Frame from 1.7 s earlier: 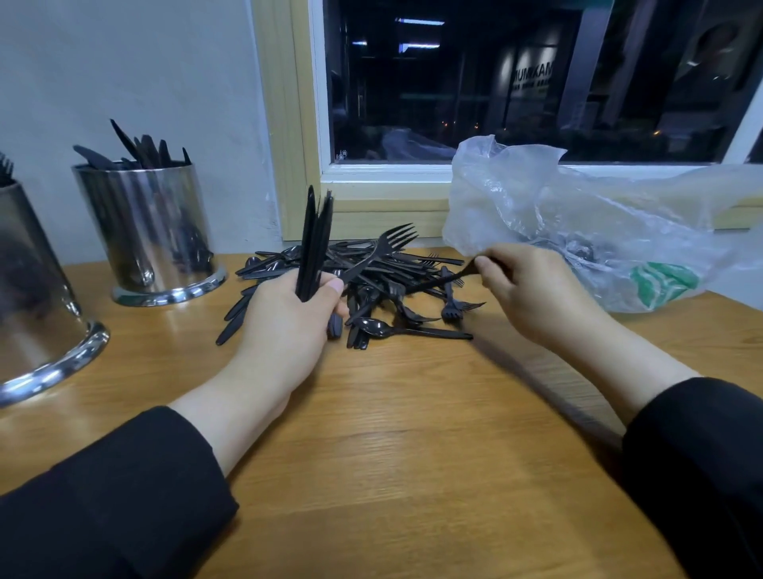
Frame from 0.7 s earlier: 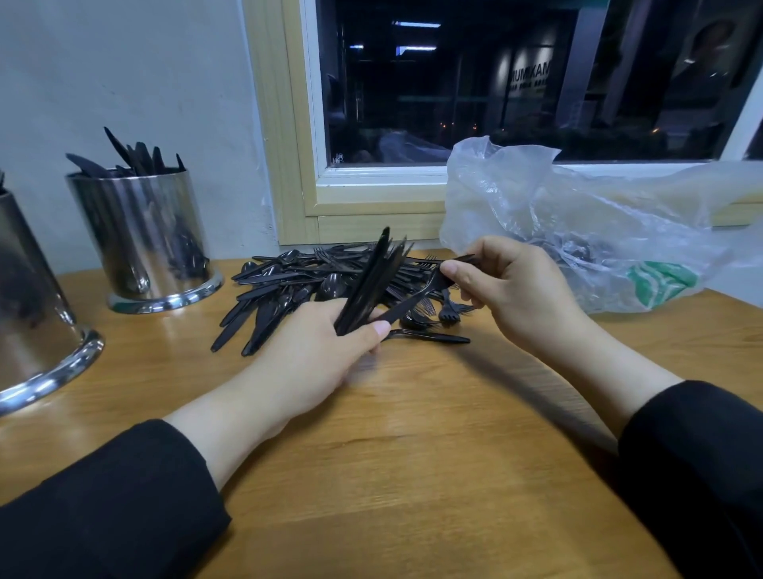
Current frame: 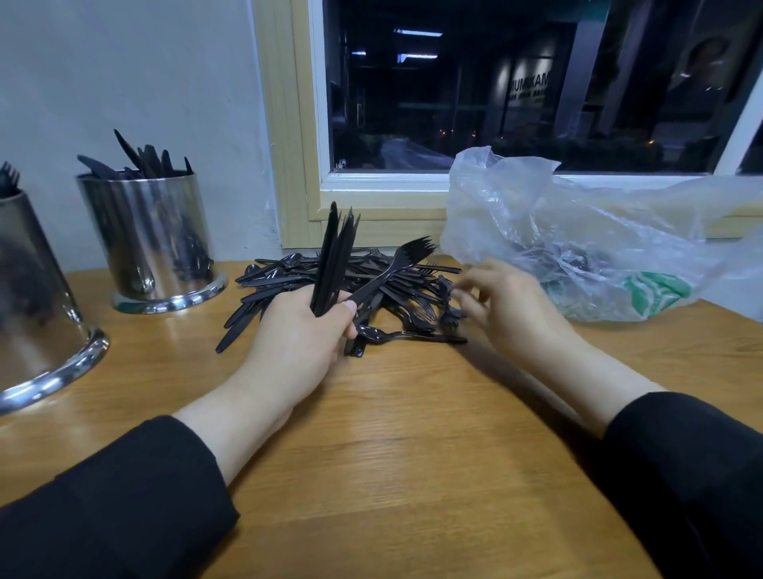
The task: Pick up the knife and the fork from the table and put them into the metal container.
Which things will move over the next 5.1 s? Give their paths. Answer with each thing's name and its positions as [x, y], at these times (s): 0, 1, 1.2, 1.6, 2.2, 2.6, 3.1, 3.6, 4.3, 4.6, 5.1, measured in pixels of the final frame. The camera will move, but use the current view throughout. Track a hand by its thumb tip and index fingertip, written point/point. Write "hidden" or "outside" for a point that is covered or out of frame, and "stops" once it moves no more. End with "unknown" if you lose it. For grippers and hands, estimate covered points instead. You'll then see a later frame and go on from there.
bunch of black plastic knives: [331, 269] [341, 270] [353, 278] [361, 284] [324, 266] [297, 250] [334, 270] [347, 278] [314, 261] [319, 264] [356, 284]
bunch of black plastic forks: [381, 277] [386, 281] [402, 296] [406, 297] [369, 275] [345, 257] [384, 289] [385, 289] [356, 262] [359, 269] [390, 288]
black plastic fork: hidden hidden hidden hidden hidden [406, 318] [406, 318] [406, 318] [398, 302] [386, 298] [399, 290]
left hand: [345, 301]/[353, 314] [354, 298]/[366, 299] [369, 313]/[385, 313] [379, 322]/[379, 344] [338, 301]/[350, 297] [314, 278]/[325, 273] [349, 303]/[365, 302] [353, 309]/[363, 323] [326, 287]/[342, 297] [327, 292]/[343, 294] [369, 312]/[375, 331]
right hand: [454, 293]/[454, 296] [460, 247]/[461, 257] [465, 242]/[462, 255] [458, 248]/[460, 255] [423, 308]/[423, 299] [453, 276]/[442, 268] [433, 273]/[431, 229] [447, 255]/[448, 278] [450, 284]/[453, 291] [438, 271]/[442, 276] [432, 261]/[439, 264]

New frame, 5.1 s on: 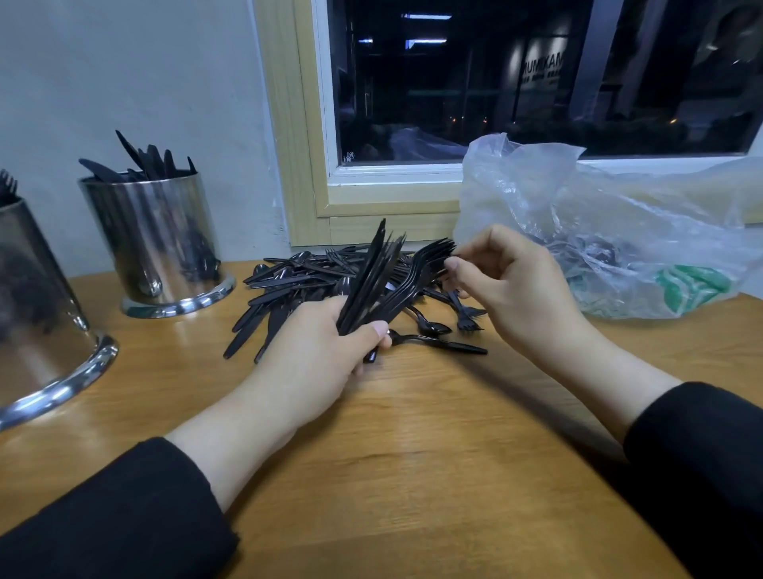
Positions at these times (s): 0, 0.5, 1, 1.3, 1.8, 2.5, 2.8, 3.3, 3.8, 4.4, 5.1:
bunch of black plastic knives: [366, 286] [351, 277] [333, 262] [344, 271] [355, 277] [325, 259] [316, 256] [333, 263] [363, 278] [303, 257] outside
bunch of black plastic forks: [403, 290] [391, 280] [370, 256] [379, 266] [404, 286] [368, 259] [362, 254] [374, 261] [413, 285] [353, 261] [10, 47]
black plastic fork: [458, 307] [455, 306] [423, 287] [396, 300] [411, 297] hidden hidden hidden hidden hidden hidden
black plastic fork: hidden hidden [453, 302] [453, 302] [453, 302] [453, 302] [460, 293] [407, 287] hidden hidden hidden
left hand: [380, 316]/[387, 336] [361, 306]/[371, 332] [342, 283]/[358, 302] [352, 293]/[365, 304] [373, 304]/[389, 310] [347, 284]/[353, 277] [338, 281]/[344, 270] [349, 286]/[362, 288] [389, 311]/[402, 302] [334, 294]/[347, 288] outside
right hand: [447, 260]/[454, 263] [466, 337]/[455, 330] [477, 230]/[471, 224] [452, 255]/[447, 242] [452, 248]/[462, 261] [471, 290]/[490, 290] [491, 297]/[490, 280] [454, 247]/[449, 244] [452, 242]/[466, 225] [376, 211]/[365, 211] outside

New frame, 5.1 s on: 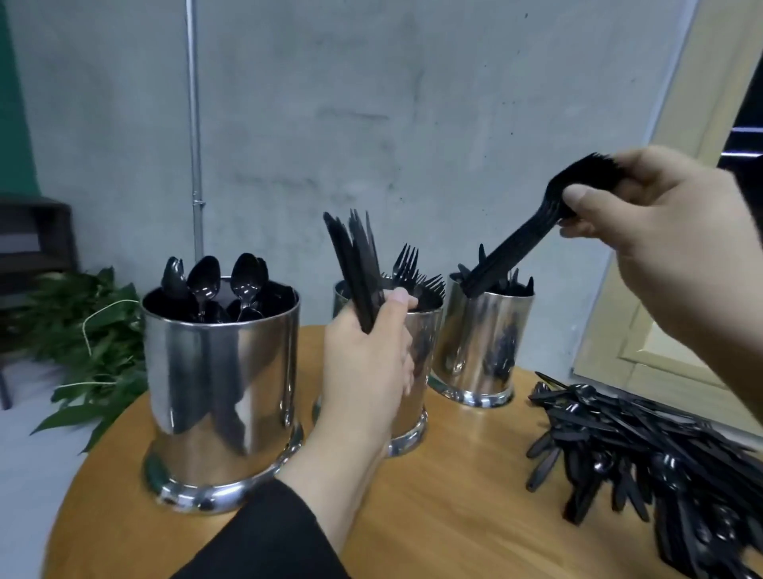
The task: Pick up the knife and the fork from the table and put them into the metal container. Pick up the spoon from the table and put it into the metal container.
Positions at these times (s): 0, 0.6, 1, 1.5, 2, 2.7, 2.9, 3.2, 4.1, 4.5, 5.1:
bunch of black plastic knives: [360, 281] [324, 277] [372, 284] [560, 343] [546, 224] hidden hidden hidden hidden hidden hidden
bunch of black plastic forks: [536, 227] [384, 269] hidden hidden hidden hidden hidden hidden hidden hidden hidden
bunch of black plastic spoons: hidden hidden hidden hidden hidden hidden hidden hidden hidden [665, 504] [676, 467]
left hand: [398, 296]/[415, 314] [367, 298]/[374, 325] [412, 318]/[412, 351] [592, 367]/[576, 387] [490, 294]/[493, 257] [505, 302]/[502, 260] [587, 353]/[592, 334] [666, 487]/[605, 425] [683, 499]/[665, 482] [675, 454]/[658, 509] [694, 457]/[698, 487]
right hand: [573, 190]/[574, 177] [378, 261]/[378, 253] [424, 214]/[413, 248] [547, 281]/[557, 306] [571, 161]/[571, 183] [543, 224]/[543, 254] [627, 326]/[616, 334] outside/[755, 514] [712, 550]/[729, 542] outside/[753, 505] outside/[747, 558]

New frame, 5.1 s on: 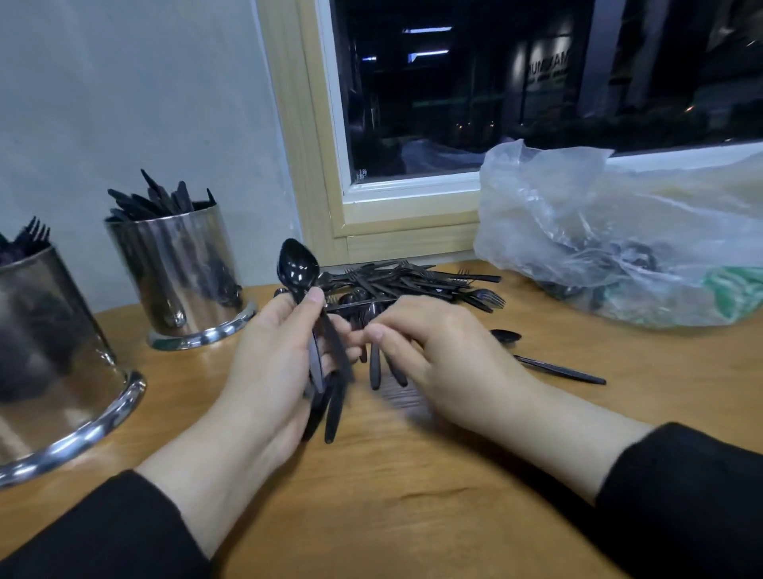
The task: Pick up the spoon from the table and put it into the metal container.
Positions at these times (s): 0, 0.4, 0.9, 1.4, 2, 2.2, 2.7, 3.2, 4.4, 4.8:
bunch of black plastic spoons: [310, 304] [342, 306] [345, 309] [350, 305] [384, 316] [364, 316] [303, 286] [358, 305] [330, 310] [330, 311]
black plastic spoon: [542, 367] [516, 356] [485, 344] [522, 353] [405, 314] hidden hidden hidden hidden hidden
black plastic spoon: hidden hidden hidden [469, 330] [469, 330] [469, 330] [474, 268] [376, 296] hidden hidden
black plastic spoon: hidden hidden hidden hidden hidden hidden hidden [427, 351] [403, 311] [350, 326]
left hand: [322, 289]/[326, 311] [348, 306]/[355, 327] [357, 313]/[357, 331] [360, 310]/[373, 330] [397, 323]/[412, 347] [386, 324]/[374, 356] [320, 286]/[341, 319] [370, 311]/[373, 345] [357, 309]/[382, 331] [356, 310]/[381, 328]
right hand: [368, 327]/[371, 342] [465, 354]/[437, 340] [478, 339]/[454, 332] [474, 301]/[470, 303] [445, 277]/[458, 299] [482, 321]/[501, 312] [507, 252]/[500, 263] [439, 289]/[441, 300] [411, 314]/[409, 289] [399, 323]/[390, 328]

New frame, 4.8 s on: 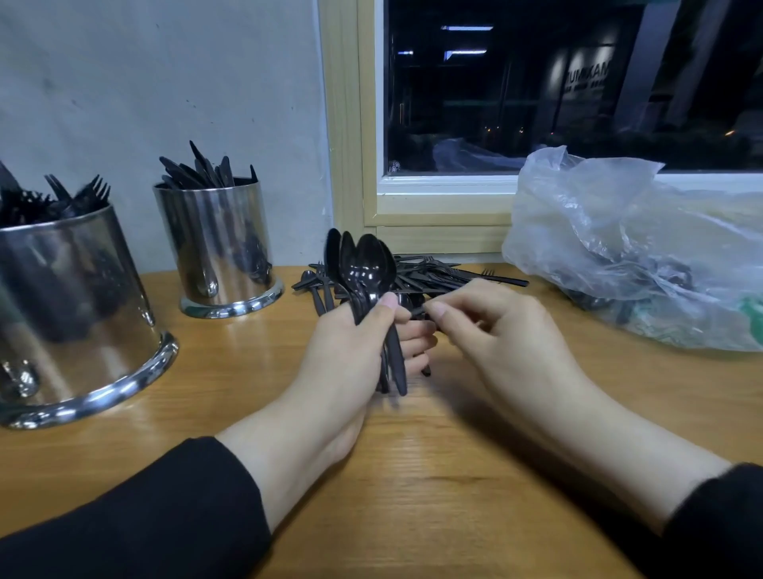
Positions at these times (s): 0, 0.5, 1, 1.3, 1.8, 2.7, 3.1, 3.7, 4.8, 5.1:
bunch of black plastic spoons: [367, 294] [361, 285] [354, 285] [356, 293] [359, 292] [330, 290] [288, 286] [309, 285] [309, 284] [393, 323]
black plastic spoon: hidden [462, 338] [476, 312] [417, 308] [372, 307] hidden hidden hidden hidden hidden
black plastic spoon: hidden hidden [467, 361] [467, 361] [449, 350] [386, 321] hidden hidden hidden hidden
left hand: [394, 295]/[415, 316] [386, 292]/[397, 311] [390, 291]/[387, 322] [405, 289]/[400, 317] [391, 280]/[394, 328] [369, 285]/[370, 316] [313, 277]/[329, 305] [340, 290]/[349, 325] [340, 282]/[359, 297] [436, 358]/[448, 338]
right hand: [433, 312]/[424, 317] [471, 351]/[477, 348] [496, 324]/[494, 330] [436, 321]/[427, 342] [444, 359]/[451, 349] [414, 299]/[409, 322] [419, 315]/[424, 341] [396, 338]/[404, 319] [361, 303]/[344, 294] [383, 279]/[378, 232]

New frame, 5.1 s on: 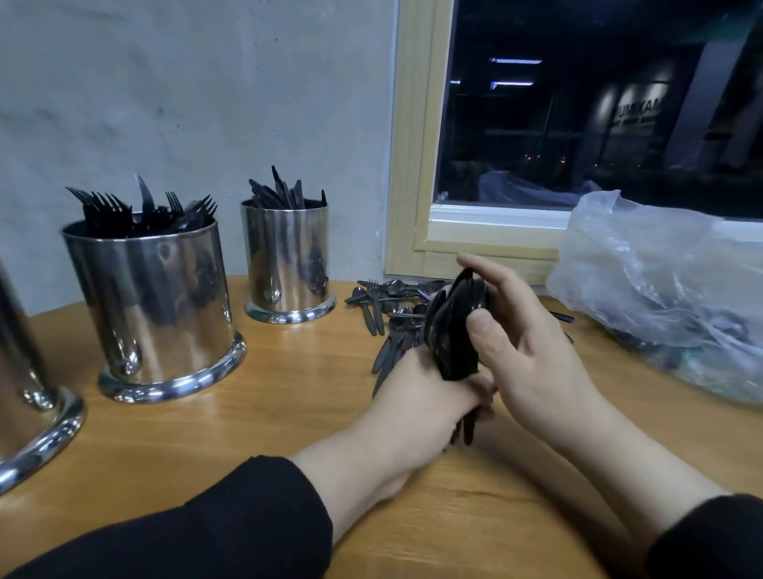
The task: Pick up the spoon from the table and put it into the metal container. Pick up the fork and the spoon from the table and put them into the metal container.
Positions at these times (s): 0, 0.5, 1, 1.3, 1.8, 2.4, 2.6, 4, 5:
bunch of black plastic spoons: [457, 346] [478, 342] [396, 273] [326, 226] outside outside hidden hidden hidden
black plastic fork: hidden hidden hidden hidden hidden hidden hidden [458, 412] [474, 368]
black plastic fork: hidden hidden hidden hidden hidden hidden hidden [392, 356] [422, 333]
left hand: [490, 383]/[502, 365] [496, 379]/[509, 378] [417, 309]/[413, 306] [343, 261]/[321, 281] outside outside outside [398, 353]/[391, 335] [422, 328]/[429, 348]
right hand: [461, 308]/[451, 265] [438, 319]/[464, 304] [359, 239]/[378, 226] [298, 170]/[315, 174] outside outside outside [436, 380]/[439, 370] [465, 339]/[457, 334]

